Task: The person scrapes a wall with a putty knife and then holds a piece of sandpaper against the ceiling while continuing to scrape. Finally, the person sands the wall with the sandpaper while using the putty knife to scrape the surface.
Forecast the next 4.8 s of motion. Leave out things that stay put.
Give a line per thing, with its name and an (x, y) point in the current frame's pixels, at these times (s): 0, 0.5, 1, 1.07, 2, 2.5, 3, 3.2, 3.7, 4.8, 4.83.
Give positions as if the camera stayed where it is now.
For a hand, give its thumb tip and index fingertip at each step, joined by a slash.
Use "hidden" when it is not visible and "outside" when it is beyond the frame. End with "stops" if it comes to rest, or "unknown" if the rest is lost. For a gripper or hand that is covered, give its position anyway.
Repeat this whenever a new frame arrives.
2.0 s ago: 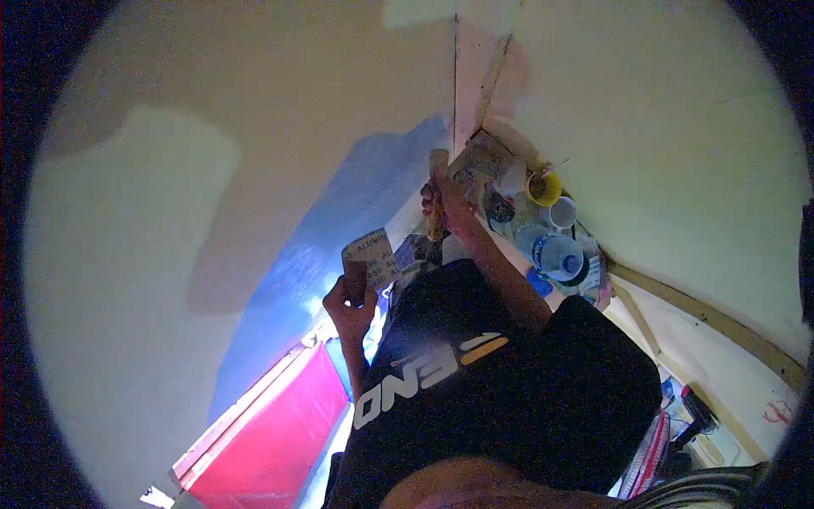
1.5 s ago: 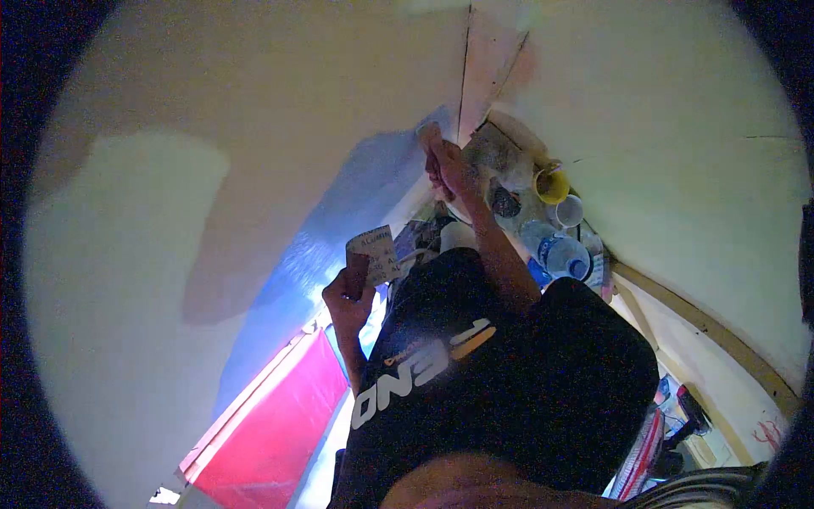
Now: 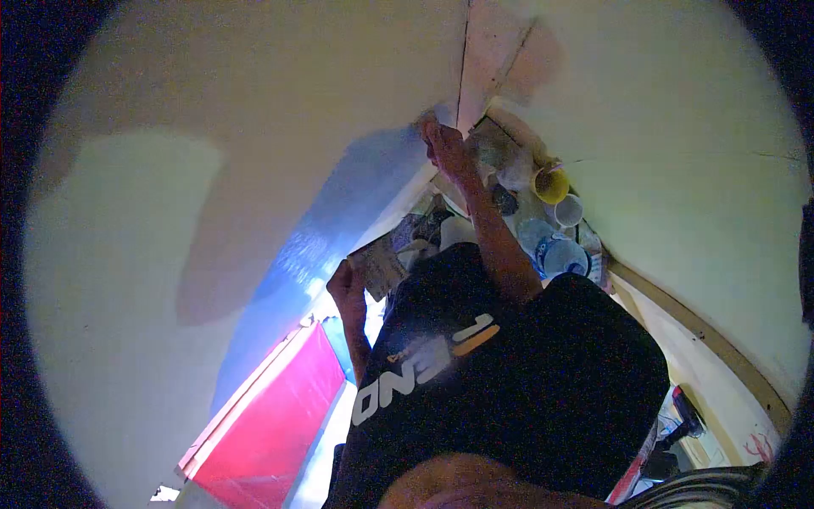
brown sandpaper sheet: (378, 267) (378, 265) (375, 263) (375, 263) (374, 268) (372, 272) (362, 275) (359, 266) (353, 273) (384, 269) (384, 269)
left hand: (360, 265)/(361, 261) (358, 264)/(360, 265) (357, 266)/(358, 268) (358, 262)/(360, 266) (357, 270)/(357, 279) (353, 265)/(356, 267) (344, 264)/(348, 260) (342, 260)/(344, 252) (351, 283)/(362, 265) (371, 275)/(376, 266) (372, 276)/(376, 266)

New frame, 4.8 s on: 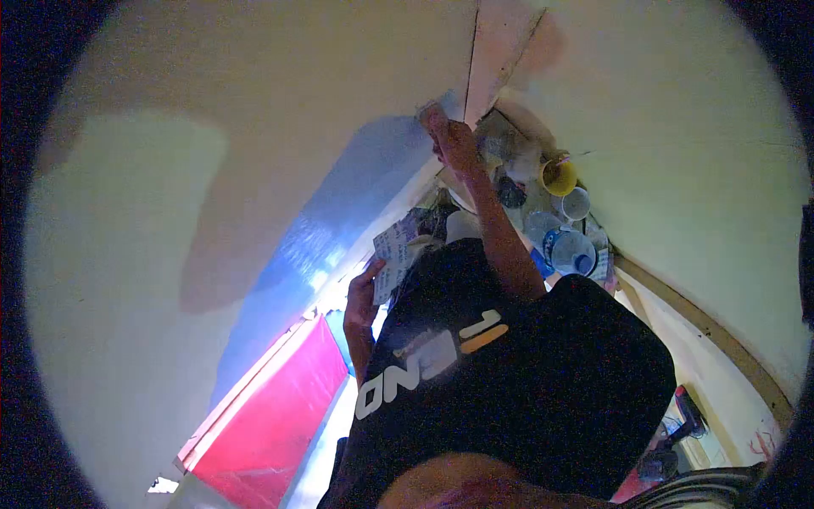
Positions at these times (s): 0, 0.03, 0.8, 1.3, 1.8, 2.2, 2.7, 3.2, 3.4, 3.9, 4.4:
brown sandpaper sheet: (394, 258) (394, 258) (377, 250) (374, 248) (375, 248) (383, 249) (382, 245) (378, 246) (370, 252) stops
left hand: (381, 264)/(386, 255) (382, 265)/(386, 256) (368, 258)/(361, 260) (368, 250)/(366, 253) (367, 251)/(364, 245) (371, 249)/(369, 242) (369, 248)/(364, 242) (365, 250)/(363, 239) (359, 256)/(357, 246) stops
right hand: (429, 123)/(436, 139) (430, 125)/(436, 140) (436, 121)/(443, 145) (429, 114)/(434, 137) (439, 118)/(445, 141) (439, 112)/(444, 134) (442, 122)/(448, 122) (441, 123)/(449, 137) (445, 121)/(448, 139) (434, 125)/(440, 139) (429, 126)/(441, 140)

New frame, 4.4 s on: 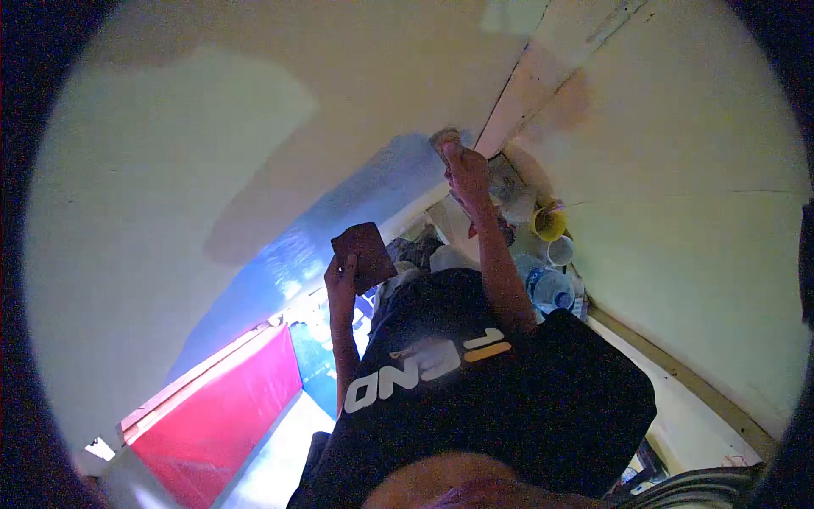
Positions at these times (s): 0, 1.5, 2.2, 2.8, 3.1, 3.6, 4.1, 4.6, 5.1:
left hand: (353, 256)/(351, 248) (343, 253)/(348, 243) (342, 257)/(345, 247) (345, 261)/(346, 249) (348, 264)/(352, 253) (345, 276)/(346, 264) (346, 270)/(345, 259) (347, 267)/(345, 256) (362, 264)/(362, 251)
right hand: (445, 152)/(451, 168) (446, 152)/(459, 147) (452, 140)/(456, 162) (451, 138)/(458, 157) (454, 146)/(458, 160) (449, 148)/(458, 162) (445, 148)/(454, 165) stops

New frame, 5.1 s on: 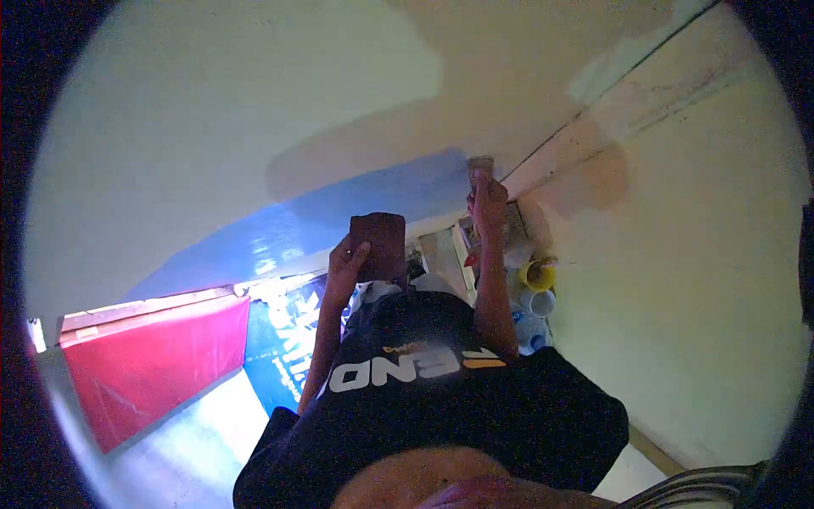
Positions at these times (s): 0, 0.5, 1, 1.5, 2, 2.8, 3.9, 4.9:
left hand: (367, 247)/(370, 236) (363, 248)/(364, 238) (363, 246)/(368, 237) (362, 248)/(366, 237) (365, 249)/(370, 245) (365, 241)/(368, 232) (362, 234)/(362, 224) (361, 232)/(361, 220)
right hand: (479, 174)/(474, 195) (477, 176)/(475, 190) (466, 175)/(474, 189) (471, 178)/(469, 179) (475, 170)/(476, 192) (467, 162)/(471, 182) (465, 172)/(468, 192) (457, 164)/(462, 180)

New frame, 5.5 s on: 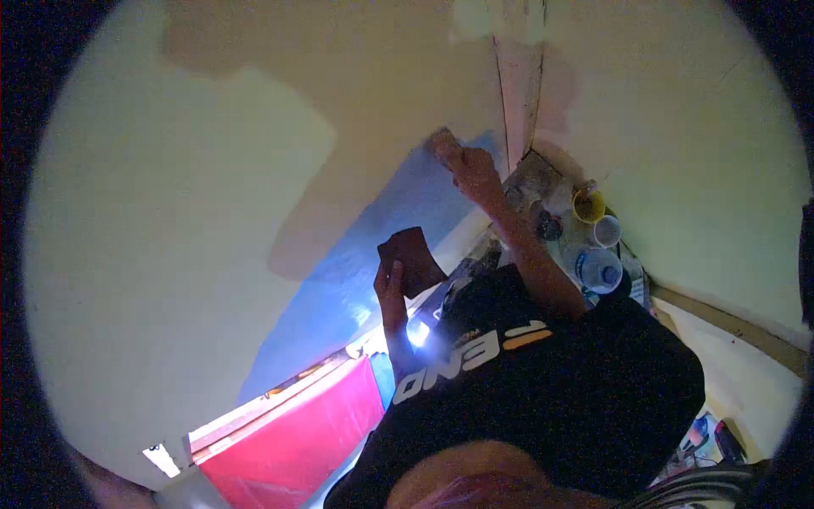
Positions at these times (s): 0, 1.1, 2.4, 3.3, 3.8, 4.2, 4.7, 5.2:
putty knife with yellowish handle: (450, 153) (448, 151) (448, 150) (451, 142) (458, 136) (456, 139) (450, 144) (460, 148)
right hand: (439, 169)/(457, 171) (441, 155)/(450, 159) (441, 148)/(449, 164) (445, 135)/(456, 153) (449, 134)/(461, 151) (445, 133)/(458, 149) (437, 147)/(453, 157) (445, 146)/(459, 160)

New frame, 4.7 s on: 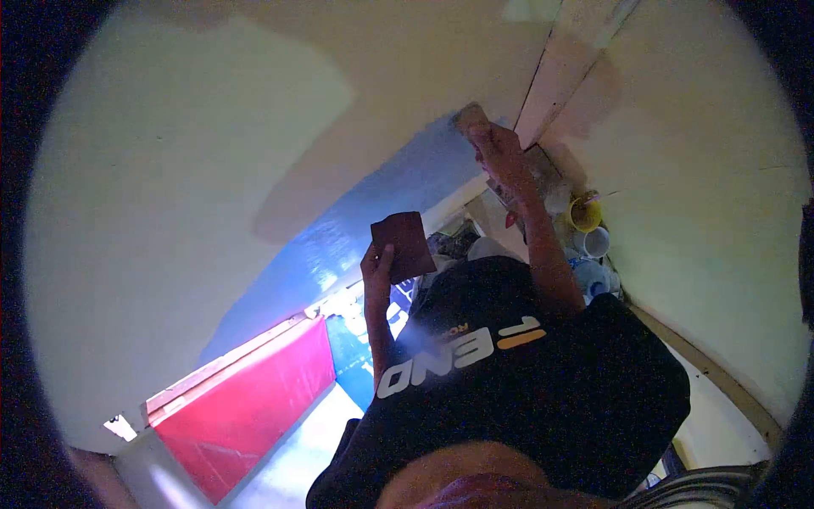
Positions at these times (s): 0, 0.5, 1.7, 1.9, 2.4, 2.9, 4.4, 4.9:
brown sandpaper sheet: (402, 246) (403, 247) (415, 240) (415, 238) (395, 247) (385, 251) (390, 267) (382, 277)
putty knife with yellowish handle: (478, 131) (488, 139) (466, 220) (458, 245) (499, 204) (468, 192) (476, 186) (475, 187)
left hand: (390, 244)/(389, 233) (391, 246)/(390, 236) (400, 249)/(406, 245) (406, 249)/(413, 243) (386, 260)/(391, 250) (374, 258)/(382, 252) (379, 271)/(386, 265) (372, 279)/(379, 272)
right hand: (466, 132)/(475, 145) (476, 133)/(482, 149) (461, 229)/(468, 221) (465, 249)/(469, 244) (496, 190)/(492, 203) (484, 148)/(471, 171) (479, 150)/(475, 171) (472, 159)/(475, 179)

